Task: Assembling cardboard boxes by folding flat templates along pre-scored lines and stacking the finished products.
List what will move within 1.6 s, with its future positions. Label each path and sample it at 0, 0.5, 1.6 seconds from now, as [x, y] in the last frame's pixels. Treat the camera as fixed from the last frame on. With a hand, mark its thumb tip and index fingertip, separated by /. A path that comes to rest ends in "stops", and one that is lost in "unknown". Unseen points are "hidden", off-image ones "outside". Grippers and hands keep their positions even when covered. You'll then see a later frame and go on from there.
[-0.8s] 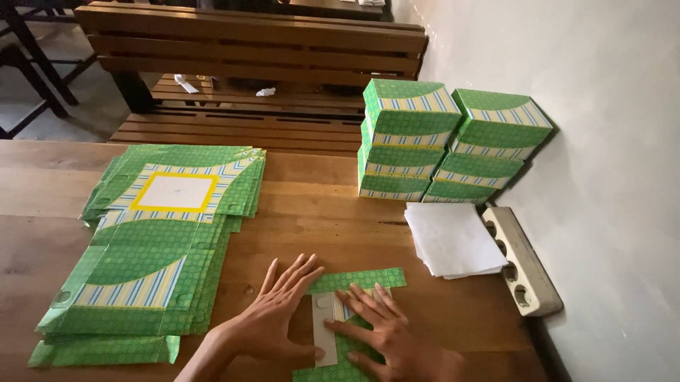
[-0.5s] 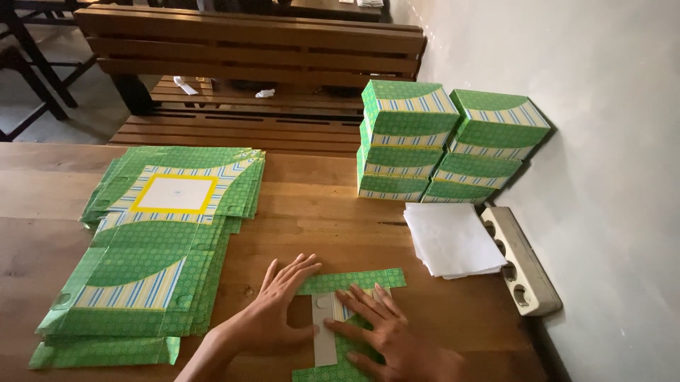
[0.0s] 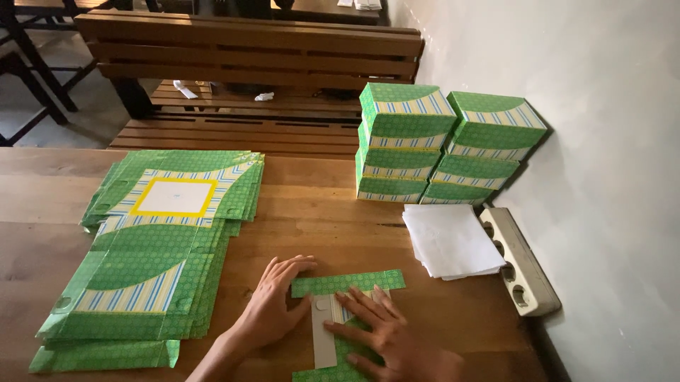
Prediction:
left hand: [309, 299]/[317, 268] [319, 348]/[324, 271] [314, 309]/[320, 267]

